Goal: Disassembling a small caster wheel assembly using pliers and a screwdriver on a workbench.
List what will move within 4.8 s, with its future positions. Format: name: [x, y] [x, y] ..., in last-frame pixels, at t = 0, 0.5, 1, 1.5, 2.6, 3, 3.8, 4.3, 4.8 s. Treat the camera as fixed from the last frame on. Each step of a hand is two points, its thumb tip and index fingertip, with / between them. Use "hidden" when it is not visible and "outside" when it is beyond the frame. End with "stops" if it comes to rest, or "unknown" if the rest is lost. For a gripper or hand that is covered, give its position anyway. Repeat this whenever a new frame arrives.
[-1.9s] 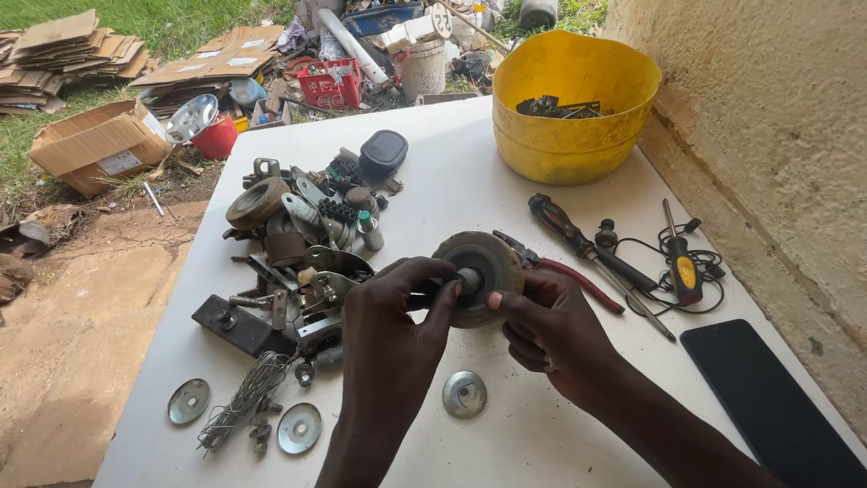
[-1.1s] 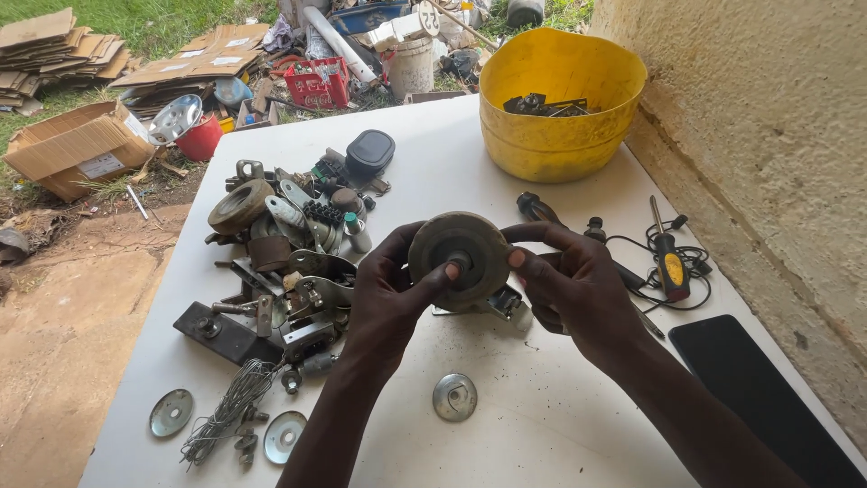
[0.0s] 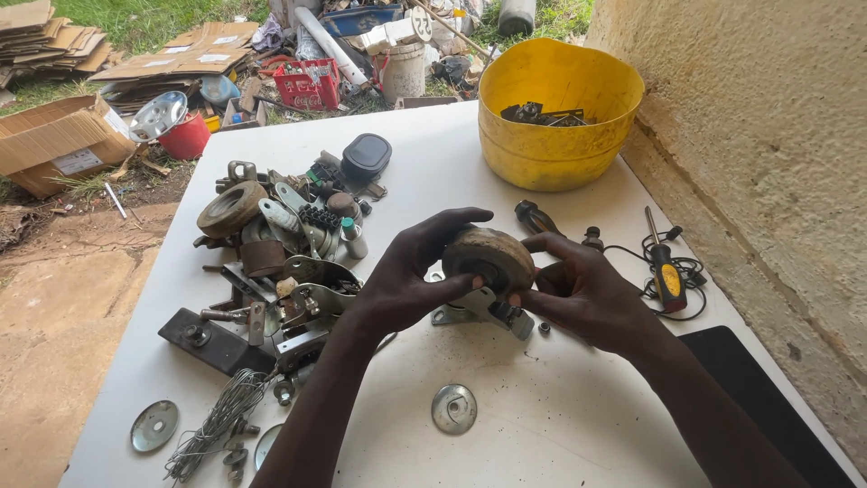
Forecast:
brown caster wheel: [488, 263] [474, 278] [473, 278] [472, 281] [449, 302] [451, 299] [460, 300] [460, 302] [450, 293]
metal caster bracket with brake: [481, 310] [481, 310] [477, 315] [488, 318] [496, 342] [475, 347] [439, 369] [437, 365] [454, 357]
steel axle bolt: hidden hidden [552, 300] hidden [490, 299] [489, 300] [493, 295] [495, 295] [477, 298]
left hand: [482, 289]/[492, 219] [461, 295]/[483, 243] [459, 292]/[477, 241] [457, 295]/[474, 243] [435, 294]/[457, 259] [433, 295]/[454, 255] [458, 304]/[448, 287] [439, 318]/[451, 290] [441, 307]/[444, 276]
right hand: [513, 301]/[502, 261] [483, 316]/[486, 285] [535, 269]/[517, 276] [512, 277]/[495, 262] [501, 301]/[483, 280] [505, 303]/[484, 299] [503, 299]/[481, 298] [499, 303]/[478, 294] [492, 304]/[472, 295]

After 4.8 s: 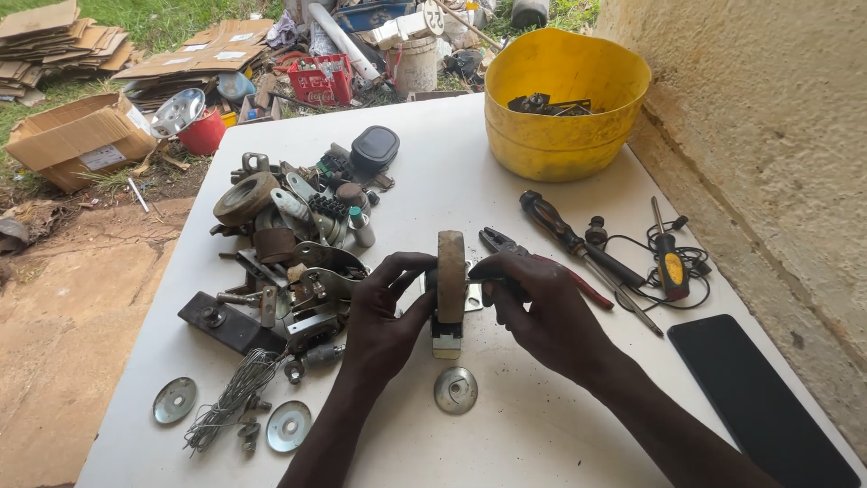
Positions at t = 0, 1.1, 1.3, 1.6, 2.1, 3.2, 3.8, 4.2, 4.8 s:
brown caster wheel: [451, 277] [459, 280] [467, 276] [456, 278] [466, 275] stops
metal caster bracket with brake: [447, 328] [455, 330] [461, 323] [449, 329] [450, 323] [457, 321] [464, 320] [459, 317] [457, 316]
steel axle bolt: [477, 281] [485, 274] [498, 266] [489, 277] [499, 271] hidden hidden hidden hidden
round metal wheel cap: [455, 390] [455, 390] [455, 390] [455, 390] [455, 390] [455, 390] [455, 390] [455, 390] [472, 379]
left hand: [443, 290]/[445, 260] [450, 296]/[448, 267] [458, 296]/[455, 268] [449, 294]/[446, 273] [455, 296]/[453, 267] [448, 295]/[454, 270] [456, 293]/[457, 271] [453, 300]/[454, 272] [457, 301]/[455, 270]
right hand: [491, 287]/[473, 278] [481, 281]/[469, 274] [491, 278]/[481, 257] [491, 278]/[473, 278] [492, 283]/[471, 271] [499, 265]/[479, 259] [491, 275]/[474, 234] [528, 320]/[533, 331] [473, 388]/[478, 392]

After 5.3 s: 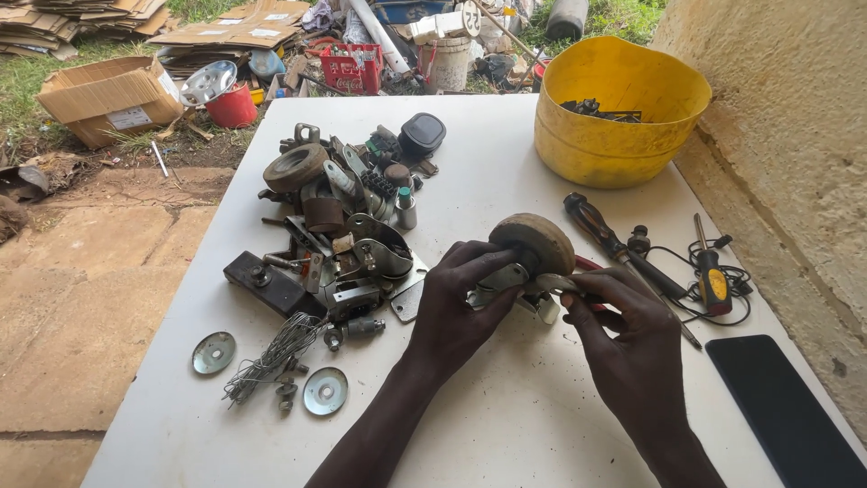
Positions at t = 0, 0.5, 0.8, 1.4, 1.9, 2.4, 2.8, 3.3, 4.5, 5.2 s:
round metal wheel cap: [555, 283] [556, 274] [556, 270] [548, 276] [550, 267] [548, 268] [545, 264] [530, 276] [521, 276] [520, 272]
left hand: [518, 287]/[520, 252] [496, 280]/[510, 259] [494, 274]/[519, 257] [489, 278]/[519, 257] [492, 278]/[517, 260] [505, 279]/[519, 264] [508, 275]/[519, 266] [548, 302]/[513, 251] [535, 301]/[515, 242] [532, 300]/[510, 240]
right hand: [565, 297]/[557, 275] [563, 286]/[575, 269] [562, 283]/[578, 269] [556, 285]/[569, 272] [557, 275]/[566, 267] [547, 279]/[563, 277] [556, 270]/[561, 259] [551, 293]/[551, 286] [558, 245]/[549, 278] [554, 261]/[538, 237]

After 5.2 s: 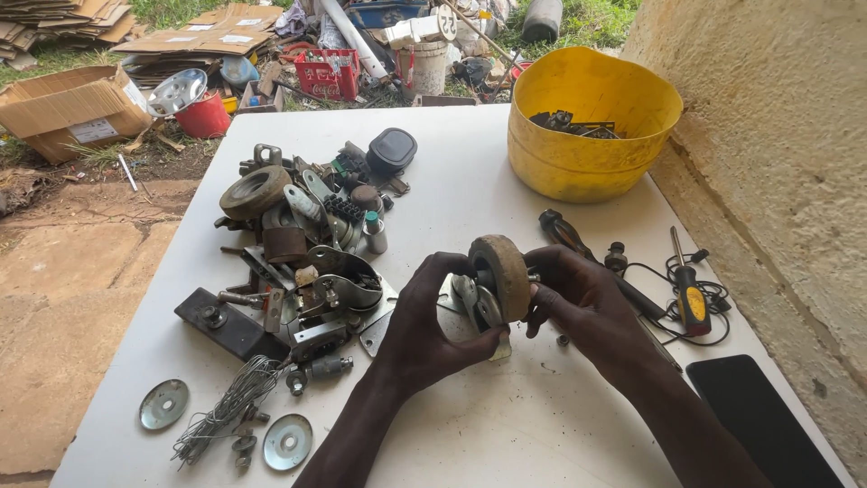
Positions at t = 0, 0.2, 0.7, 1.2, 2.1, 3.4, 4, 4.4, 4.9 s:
metal caster bracket with brake: [478, 310] [477, 309] [476, 327] [479, 319] [476, 319] [480, 317] [484, 329] stops
steel axle bolt: [534, 278] [532, 281] [517, 292] [524, 286] [525, 287] [529, 282] [528, 280] [536, 274] hidden
round metal wheel cap: [488, 304] [483, 304] [462, 300] [469, 301] [473, 307] [485, 404] stops
left hand: [501, 333]/[476, 269] [498, 337]/[475, 269] [480, 337]/[468, 273] [489, 334]/[476, 269] [494, 337]/[483, 260] [443, 289]/[442, 296] [477, 301]/[485, 272] [482, 301]/[488, 279] [483, 297]/[482, 273]
right hand: [524, 289]/[507, 262] [529, 292]/[516, 268] [510, 300]/[500, 284] [516, 290]/[504, 276] [515, 296]/[501, 281] [526, 288]/[508, 277] [526, 288]/[512, 276] [535, 276]/[516, 264] [531, 278]/[512, 269]

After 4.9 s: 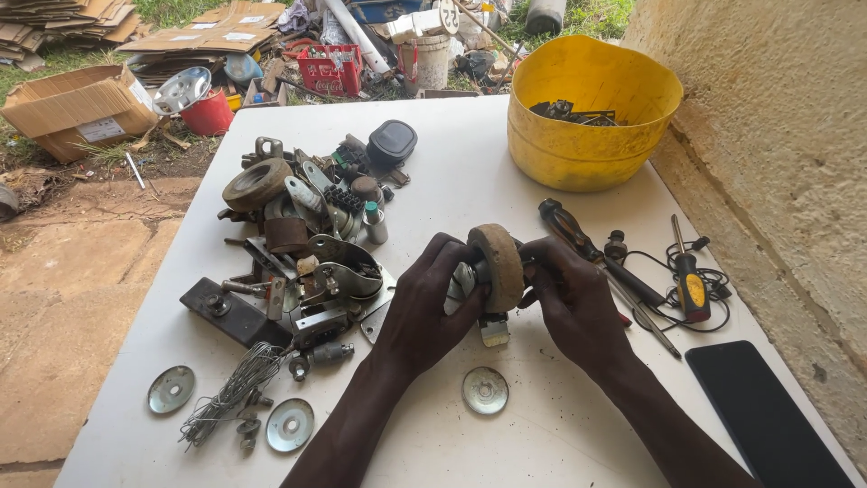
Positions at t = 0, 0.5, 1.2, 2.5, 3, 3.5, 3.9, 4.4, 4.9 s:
metal caster bracket with brake: [485, 313] [482, 314] [479, 315] [467, 316] [480, 313] [485, 319] [491, 322] [502, 319] [502, 319]
long black and orange screwdriver: [593, 255] [593, 255] [593, 255] [593, 255] [593, 255] [591, 233] [611, 271] [572, 289] [737, 160]
left hand: [481, 285]/[480, 261] [483, 286]/[487, 263] [475, 281]/[484, 251] [469, 283]/[483, 261] [476, 287]/[482, 257] [477, 288]/[486, 260] [479, 293]/[485, 263] [555, 318]/[569, 337] [457, 375]/[487, 398]
right hand: [530, 266]/[510, 258] [532, 264]/[512, 257] [519, 263]/[507, 264] [509, 268]/[497, 257] [635, 218]/[623, 204] [567, 236]/[580, 225] [594, 221]/[583, 231] [559, 252]/[562, 256] [688, 159]/[674, 131]

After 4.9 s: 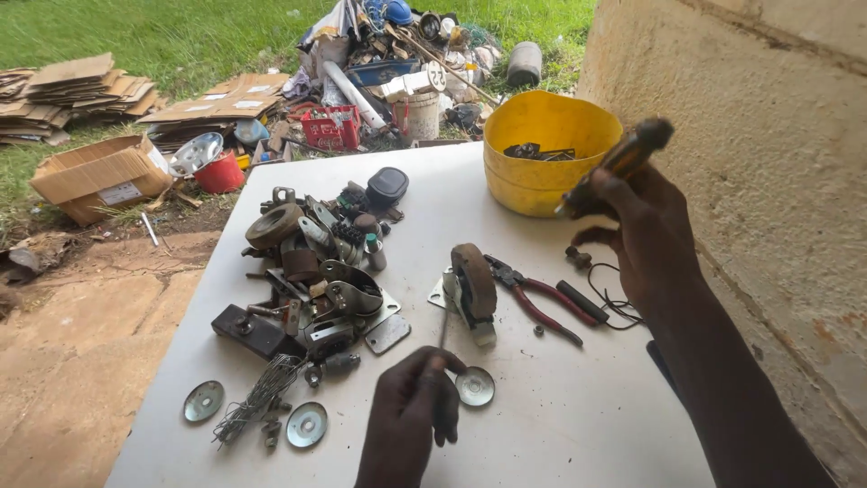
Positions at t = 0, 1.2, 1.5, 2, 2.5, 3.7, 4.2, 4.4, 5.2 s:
brown caster wheel: [473, 281] [473, 281] [473, 281] [473, 281] [473, 281] [483, 268] [486, 265] [485, 265] [481, 260]
metal caster bracket with brake: [463, 306] [463, 306] [463, 306] [463, 306] [463, 306] [483, 276] [481, 277] [478, 278] [464, 284]
long black and orange screwdriver: [607, 174] [484, 372] [482, 383] [488, 356] [528, 391] [550, 376] [550, 370] [550, 374] [523, 369]
left hand: [440, 358]/[466, 376] [405, 309]/[413, 302] [405, 318]/[418, 311] [406, 283]/[433, 274] [438, 262]/[455, 233] [473, 261]/[481, 257] [478, 261]/[484, 246] [476, 258]/[486, 250] [475, 256]/[479, 253]
right hand: [595, 178]/[587, 159] [510, 423]/[504, 381] [507, 434]/[501, 388] [509, 405]/[498, 370] [556, 443]/[522, 394] [570, 418]/[549, 371] [570, 411]/[550, 368] [569, 417]/[551, 373] [542, 403]/[525, 367]

